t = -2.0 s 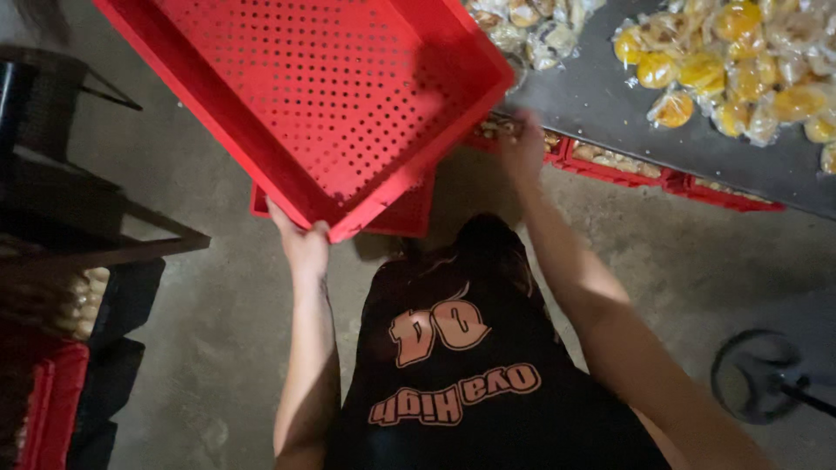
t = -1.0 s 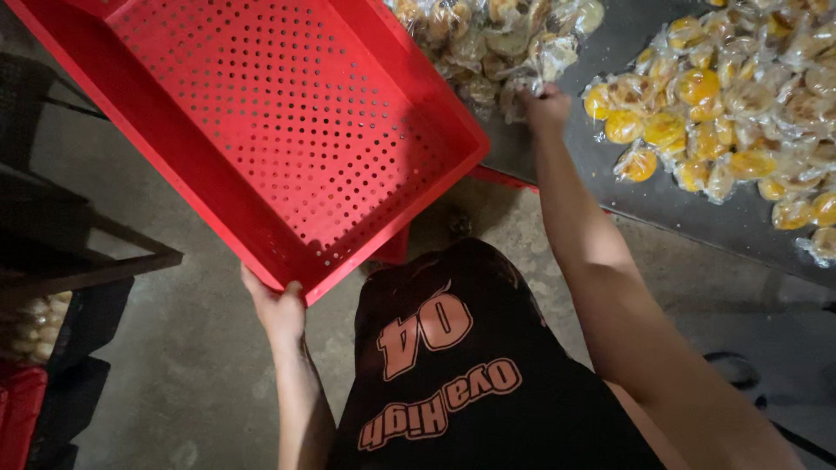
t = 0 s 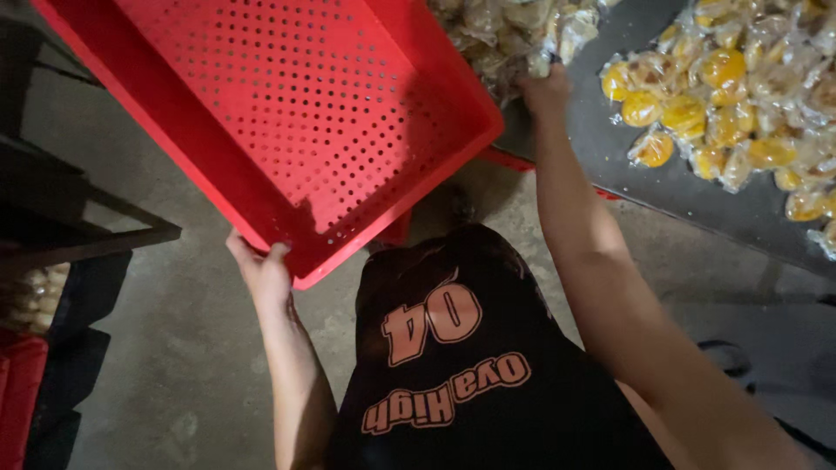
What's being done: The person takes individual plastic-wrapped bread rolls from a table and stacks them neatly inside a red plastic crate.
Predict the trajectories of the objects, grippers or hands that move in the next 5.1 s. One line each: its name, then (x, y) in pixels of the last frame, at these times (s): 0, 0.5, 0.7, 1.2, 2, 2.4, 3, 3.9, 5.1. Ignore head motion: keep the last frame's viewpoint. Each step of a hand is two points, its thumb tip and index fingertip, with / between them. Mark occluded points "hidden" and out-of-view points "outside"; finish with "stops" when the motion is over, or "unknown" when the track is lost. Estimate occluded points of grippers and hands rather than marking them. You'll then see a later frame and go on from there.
red perforated plastic crate: (274, 85) (282, 96) (276, 90) (206, 56) (181, 50) (184, 31) (276, 74) (308, 88) (358, 118)
first bunch of wrapped bread rolls: (546, 55) (567, 77) (548, 58) (341, 99) (311, 49) (304, 41) (417, 79) (411, 72) (423, 99)
left hand: (283, 244)/(243, 215) (281, 257)/(214, 205) (269, 251)/(206, 200) (153, 208)/(99, 137) (130, 179)/(94, 126) (100, 145)/(68, 74) (222, 192)/(170, 151) (235, 175)/(184, 130) (270, 154)/(213, 112)
right hand: (522, 76)/(540, 67) (586, 77)/(576, 64) (573, 53)/(553, 38) (347, 122)/(347, 79) (319, 74)/(317, 36) (308, 62)/(321, 24) (437, 85)/(438, 58) (421, 90)/(428, 58) (434, 113)/(439, 97)

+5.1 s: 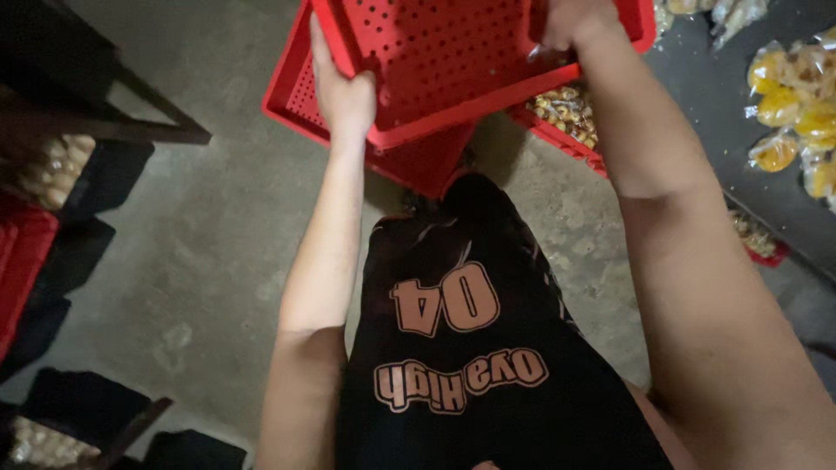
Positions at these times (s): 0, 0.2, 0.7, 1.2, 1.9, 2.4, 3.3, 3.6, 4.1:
red perforated plastic crate: (464, 46) (462, 37) (455, 24) (431, 41) (413, 37) (413, 44) (411, 54) (398, 43) outside
first bunch of wrapped bread rolls: (551, 39) (539, 36) (531, 23) (531, 44) stops
left hand: (363, 73)/(312, 11) (354, 66)/(302, 7) (345, 66)/(293, 11) (329, 79)/(276, 15) (317, 120)/(282, 79) (311, 125)/(287, 85) (313, 128)/(289, 96) (305, 139)/(281, 109) (290, 112)/(273, 90)
right hand: (542, 54)/(552, 35) (550, 45)/(556, 26) (541, 16)/outside outside (559, 21)/outside (558, 38)/outside (560, 24)/outside (555, 16)/outside (589, 34)/outside

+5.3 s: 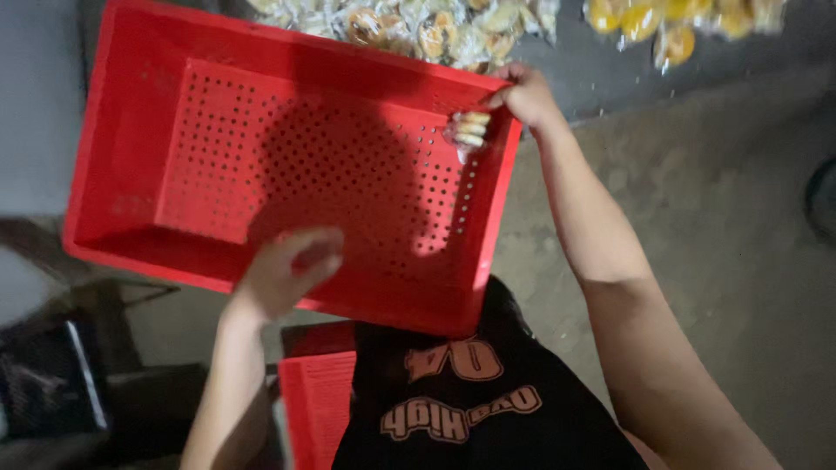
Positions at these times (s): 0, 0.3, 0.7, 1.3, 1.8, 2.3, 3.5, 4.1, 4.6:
red perforated plastic crate: (298, 167) (301, 170) (276, 199) stops
second bunch of wrapped bread rolls: hidden hidden (413, 29) outside (406, 15) (418, 31) (443, 172) (458, 194) (447, 174)
third bunch of wrapped bread rolls: hidden hidden hidden (459, 0) (456, 22) (435, 60) (569, 181) (448, 217) (442, 198)
left hand: (335, 267)/(336, 240) (382, 87)/(376, 63) (413, 25)/outside outside (413, 12)/outside (408, 35)/outside (444, 173)/(440, 143) (422, 217)/(441, 166) (448, 222)/(440, 156)
right hand: (491, 104)/(493, 83) (483, 79)/(493, 58) (459, 46)/(462, 2) outside (448, 12)/outside (427, 55)/(442, 29) (560, 171)/(569, 137) (432, 223)/(441, 210) (498, 137)/(505, 119)

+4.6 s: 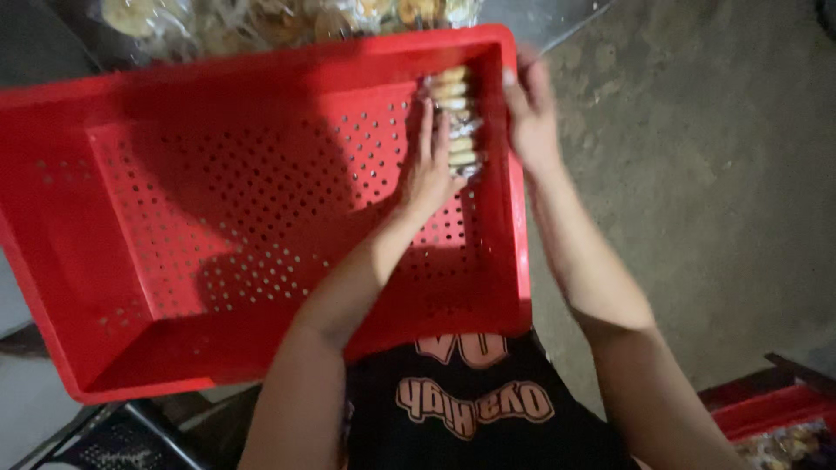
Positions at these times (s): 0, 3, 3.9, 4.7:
fourth bunch of wrapped bread rolls: hidden outside (441, 197) (451, 193)
fifth bunch of wrapped bread rolls: hidden outside (544, 23) (447, 230)
left hand: (466, 179)/(440, 110) outside (440, 229)/(440, 182) (437, 267)/(425, 199)
right hand: (511, 73)/(514, 45) outside (529, 43)/(561, 11) (442, 244)/(427, 221)

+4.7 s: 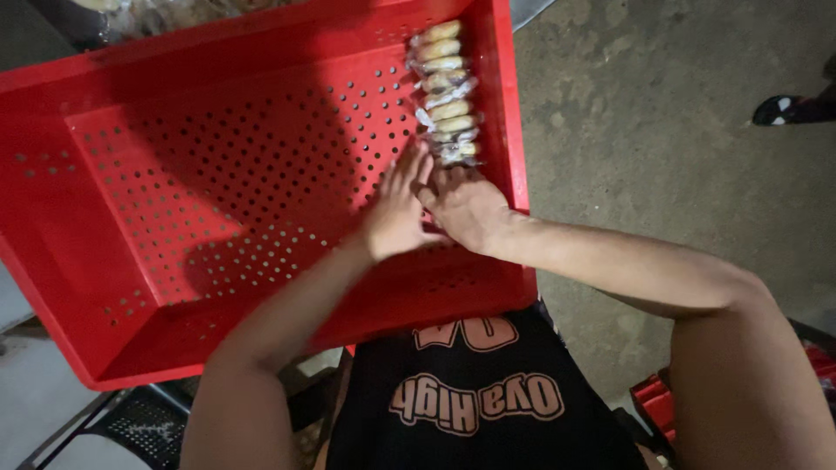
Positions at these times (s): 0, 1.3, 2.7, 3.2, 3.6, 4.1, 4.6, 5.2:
sixth bunch of wrapped bread rolls: hidden hidden outside outside hidden (355, 102) (371, 148) (476, 260)
seventh bunch of wrapped bread rolls: hidden outside hidden outside outside outside outside (604, 99)
left hand: (441, 234)/(427, 159) (474, 214)/(466, 151) outside outside outside (364, 167)/(359, 123) (377, 188)/(373, 154) (475, 246)/(483, 226)
right hand: (446, 210)/(429, 185) outside unknown

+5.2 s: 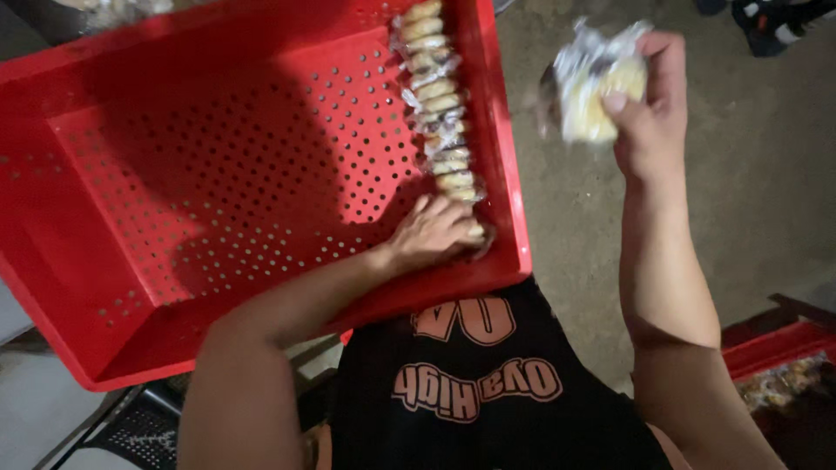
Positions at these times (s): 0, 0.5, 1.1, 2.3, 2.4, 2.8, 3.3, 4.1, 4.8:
red perforated plastic crate: (255, 176) (255, 176) (255, 176) (255, 176) (255, 176) (255, 176) (255, 176) (280, 163) (373, 159)
sixth bunch of wrapped bread rolls: (468, 235) (467, 259) (467, 268) (490, 236) stops
seventh bunch of wrapped bread rolls: (596, 86) (478, 297) (491, 235) (476, 138) (475, 129) (477, 117) (423, 48) (432, 27) (432, 27)
left hand: (466, 239)/(475, 219) (480, 242)/(484, 207) (459, 248)/(469, 205) (461, 226)/(453, 216) (447, 161)/(437, 144) (473, 85)/(451, 54) (409, 90)/(379, 74) (296, 138)/(280, 90) (188, 238)/(170, 246)
right hand: (609, 96)/(634, 57) (487, 302)/(466, 276) (516, 234)/(504, 225) (470, 167)/(474, 145) (473, 161)/(478, 143) (476, 165)/(481, 145) (473, 68)/(477, 37) (525, 170)/(540, 112) (609, 107)/(597, 64)

